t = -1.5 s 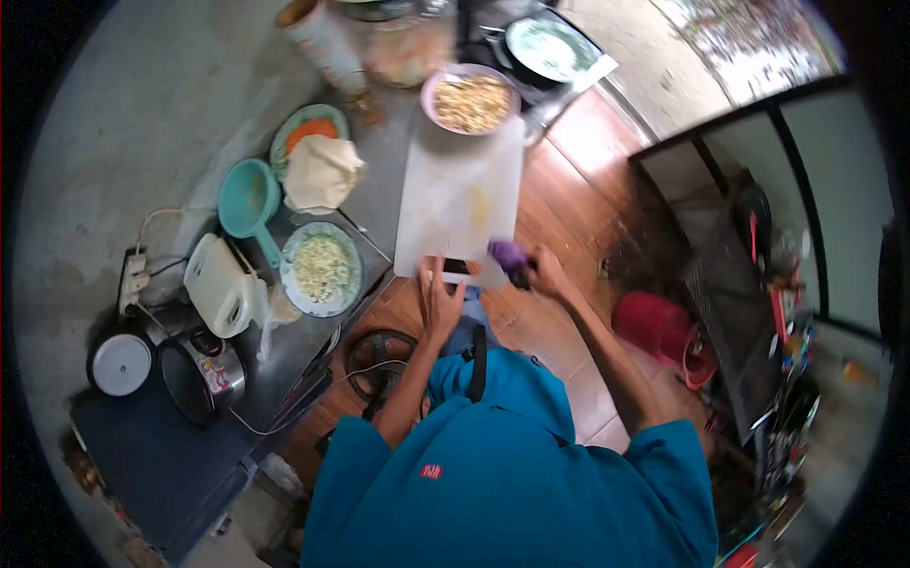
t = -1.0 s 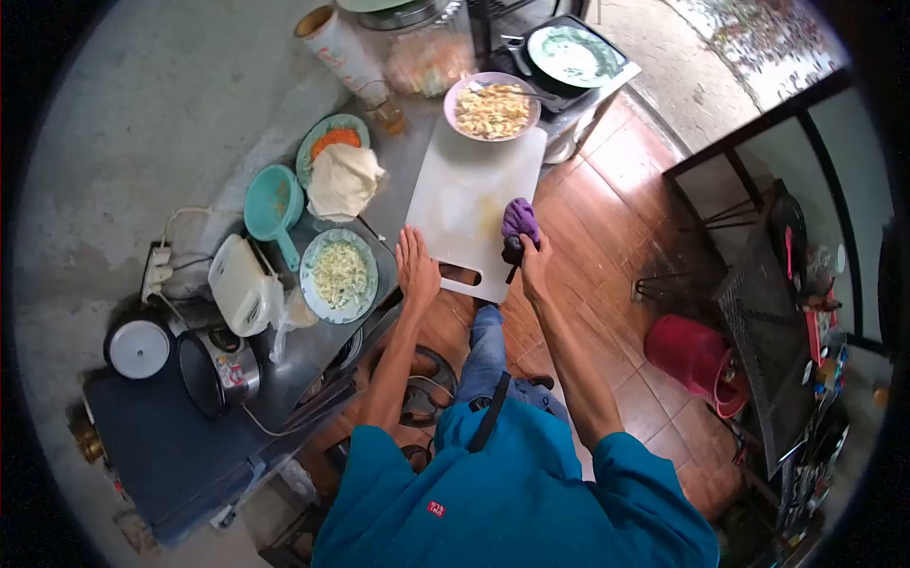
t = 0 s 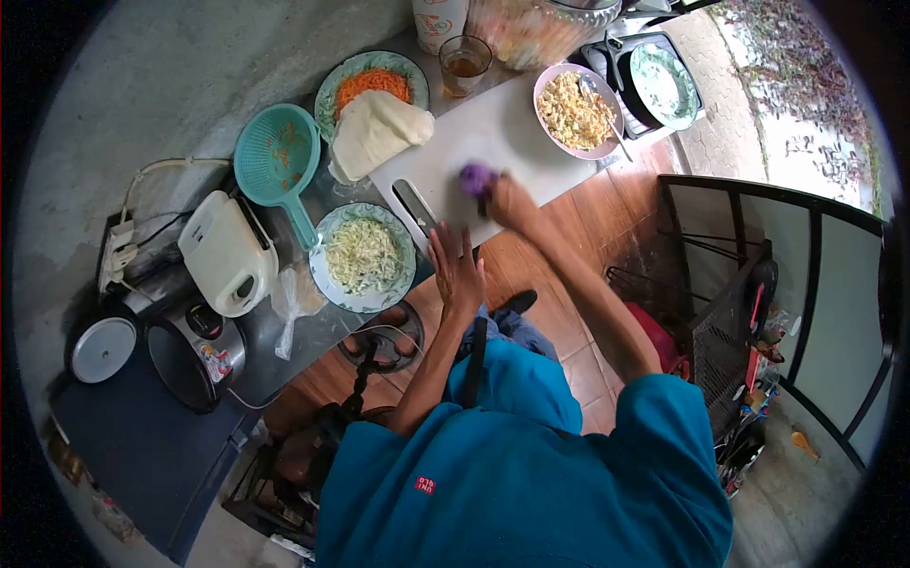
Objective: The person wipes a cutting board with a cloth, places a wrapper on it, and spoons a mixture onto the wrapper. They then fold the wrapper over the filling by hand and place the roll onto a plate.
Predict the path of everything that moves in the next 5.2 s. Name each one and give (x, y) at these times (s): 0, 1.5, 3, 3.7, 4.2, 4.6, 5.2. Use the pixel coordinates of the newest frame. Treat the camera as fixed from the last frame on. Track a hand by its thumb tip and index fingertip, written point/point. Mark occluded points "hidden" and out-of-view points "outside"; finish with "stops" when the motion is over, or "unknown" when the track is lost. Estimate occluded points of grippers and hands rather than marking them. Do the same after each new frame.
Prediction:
purple cloth: (478, 182) (709, 392) hidden hidden hidden hidden hidden
left hand: (481, 260)/(463, 224) (629, 300)/(623, 299) (526, 176)/(501, 150) (518, 246)/(517, 239) (491, 237)/(492, 252) (461, 277)/(464, 279) (484, 264)/(475, 259)
right hand: (489, 186)/(488, 176) (706, 385)/(702, 385) (601, 156)/(598, 147) (561, 209)/(562, 208) (507, 214)/(509, 210) (514, 287)/(503, 275) (413, 144)/(422, 138)

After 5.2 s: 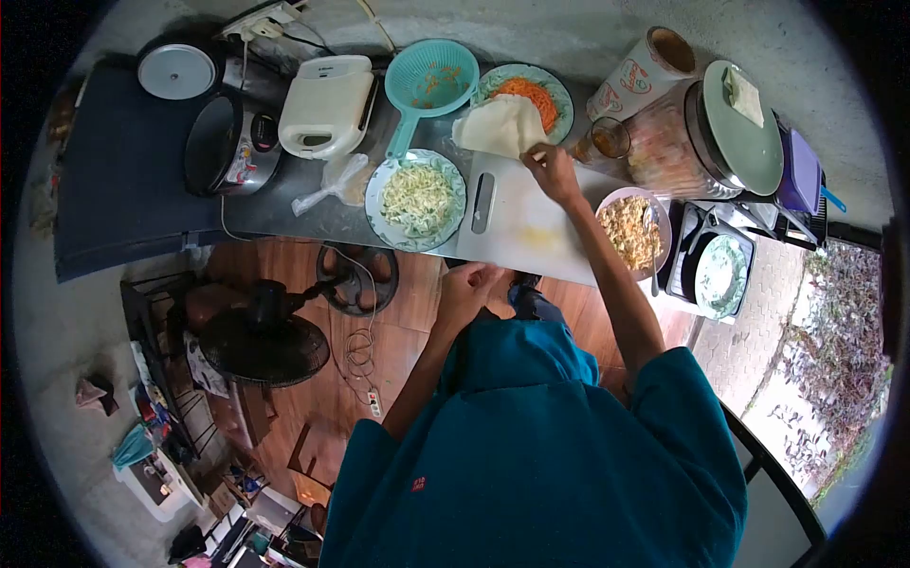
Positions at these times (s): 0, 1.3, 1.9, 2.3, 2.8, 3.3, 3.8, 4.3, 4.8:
thin round pastry wrapper: (503, 125) (508, 133) (504, 128) (507, 130) (504, 175) (510, 180) (511, 181) (511, 180) (504, 183)
left hand: (497, 274)/(493, 267) (495, 148)/(485, 115) (493, 155)/(491, 144) (493, 156)/(491, 138) (483, 195)/(492, 185) (502, 201)/(508, 187) (503, 202)/(505, 194) (498, 200)/(503, 188) (488, 195)/(495, 182)
right hand: (520, 158)/(529, 160) (506, 112)/(510, 107) (530, 154)/(525, 139) (528, 153)/(523, 142) (524, 211)/(518, 200) (511, 143)/(517, 113) (508, 148)/(499, 132) (521, 175)/(528, 154) (530, 174)/(539, 161)

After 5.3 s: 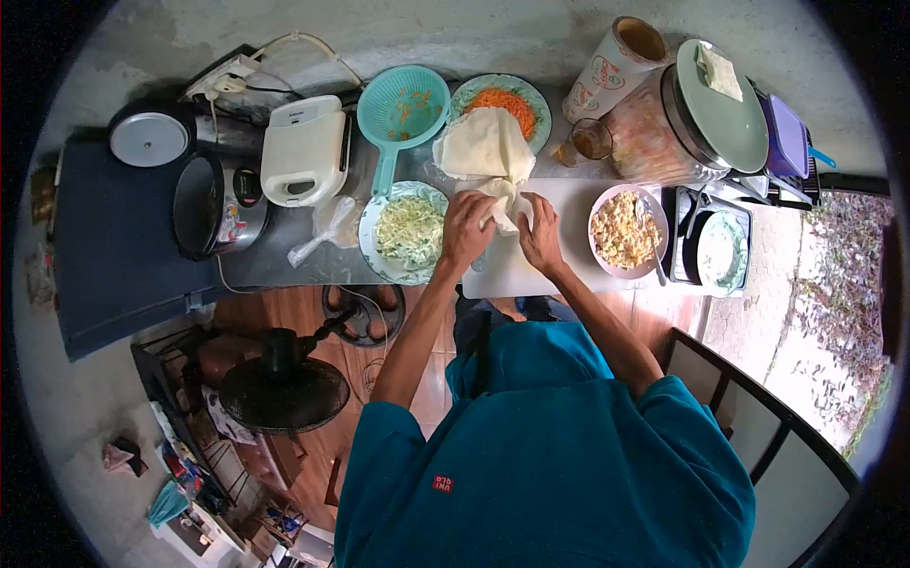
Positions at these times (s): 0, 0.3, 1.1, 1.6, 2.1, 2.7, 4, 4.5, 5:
thin round pastry wrapper: (502, 202) (492, 211) (554, 223) (536, 226) (530, 233) (526, 233) (533, 239) (534, 240) (541, 218)
left hand: (488, 216)/(492, 199) (491, 225)/(491, 201) (509, 194)/(499, 205) (502, 202)/(496, 202) (505, 270)/(506, 260) (500, 210)/(492, 199) (514, 234)/(508, 216) (524, 219)/(516, 213) (522, 227)/(512, 222)
right hand: (517, 216)/(523, 194) (493, 252)/(514, 210) (586, 198)/(584, 200) (575, 207)/(578, 214) (562, 268)/(561, 257) (549, 217)/(553, 198) (549, 204)/(549, 200) (537, 220)/(540, 209) (563, 219)/(566, 211)

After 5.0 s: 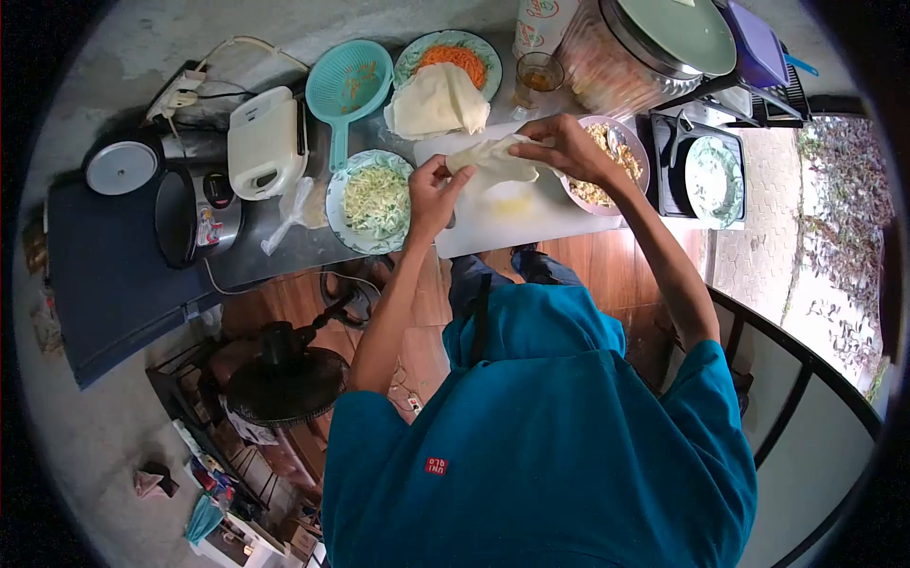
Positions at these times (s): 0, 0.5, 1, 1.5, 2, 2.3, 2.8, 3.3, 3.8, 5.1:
thin round pastry wrapper: (492, 158) (489, 140) (496, 146) (499, 175) (500, 200) (501, 205) (500, 195) stops
left hand: (475, 172)/(466, 169) (458, 146)/(451, 139) (456, 141)/(453, 139) (463, 214)/(468, 205) (484, 234)/(473, 222) (474, 209)/(461, 205) (467, 202)/(454, 196) (477, 211)/(457, 187) (472, 213)/(451, 192) (546, 219)/(535, 190)
right hand: (512, 153)/(518, 146) (515, 134)/(523, 128) (515, 125)/(520, 119) (537, 196)/(537, 193) (524, 222)/(514, 196) (508, 174)/(512, 152) (501, 161)/(506, 152) (508, 206)/(496, 177) (507, 233)/(506, 196) (641, 193)/(650, 200)

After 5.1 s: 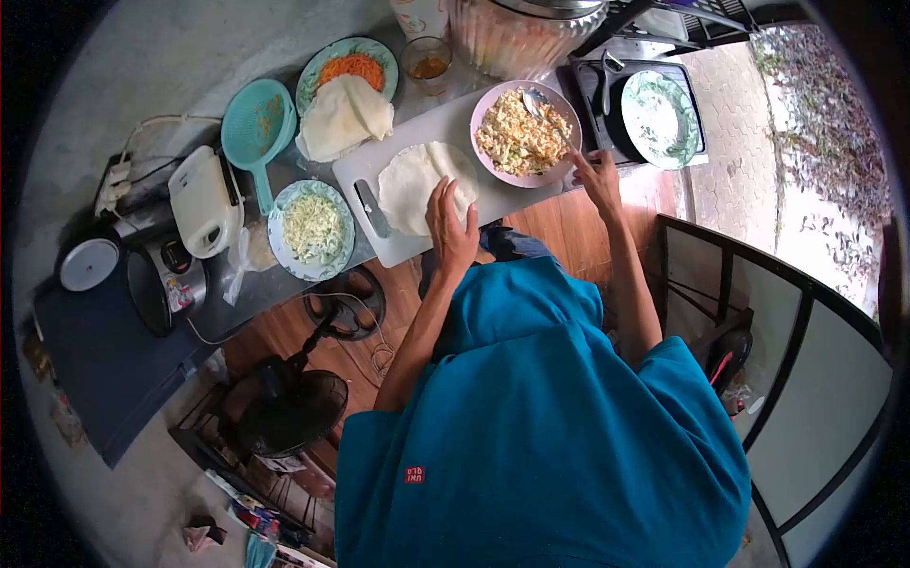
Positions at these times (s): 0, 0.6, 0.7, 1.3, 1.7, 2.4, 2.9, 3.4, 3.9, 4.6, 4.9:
metal spoon: (552, 126) (586, 128) (579, 136) (576, 146) (574, 136) (543, 161) (453, 188) (446, 185) (455, 185) (452, 185) (439, 190)
left hand: (473, 206)/(453, 180) (510, 189)/(479, 166) (511, 190)/(482, 166) (490, 196)/(468, 174) (413, 227)/(388, 212) (401, 217)/(380, 215) (398, 217)/(381, 224) (403, 215)/(396, 217) (417, 208)/(386, 199) (405, 214)/(401, 217) (399, 214)/(389, 214)
right hand: (576, 151)/(590, 155) (612, 146)/(614, 156) (603, 153)/(604, 162) (594, 150)/(591, 158) (603, 148)/(600, 154) (574, 166)/(564, 172) (480, 205)/(481, 203) (480, 209)/(470, 198) (489, 213)/(481, 199) (485, 215)/(476, 201) (476, 225)/(466, 204)

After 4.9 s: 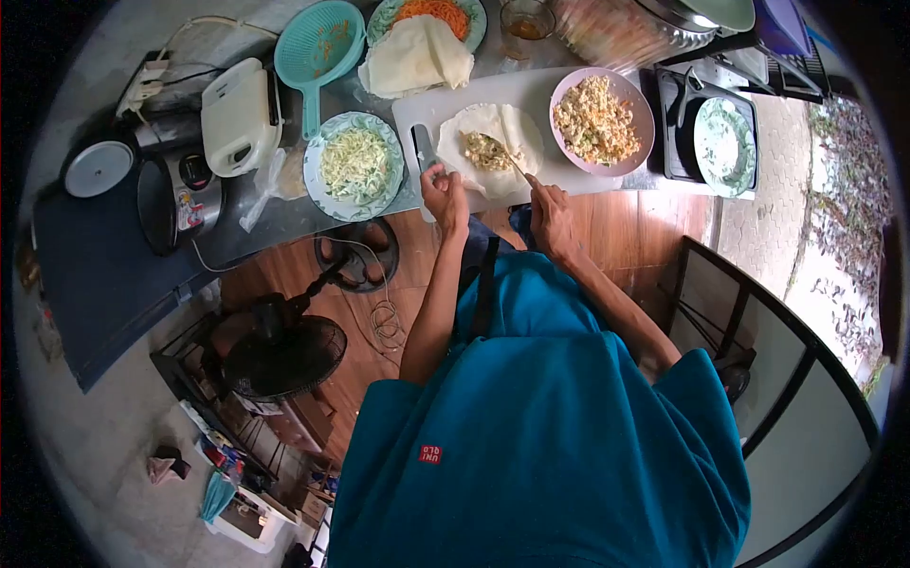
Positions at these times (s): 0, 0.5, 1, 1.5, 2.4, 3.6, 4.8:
metal spoon: (505, 155) (529, 158) (513, 165) (507, 180) (520, 188) (545, 168) (517, 152)
left hand: (455, 170)/(443, 167) (461, 170)/(453, 180) (461, 177)/(460, 171) (461, 175)/(460, 167) (460, 184)/(457, 176) (456, 178)/(452, 183) (471, 178)/(466, 177)
right hand: (535, 199)/(530, 176) (552, 209)/(550, 188) (519, 222)/(526, 193) (518, 233)/(522, 207) (565, 219)/(551, 200) (573, 217)/(567, 196) (544, 202)/(540, 180)

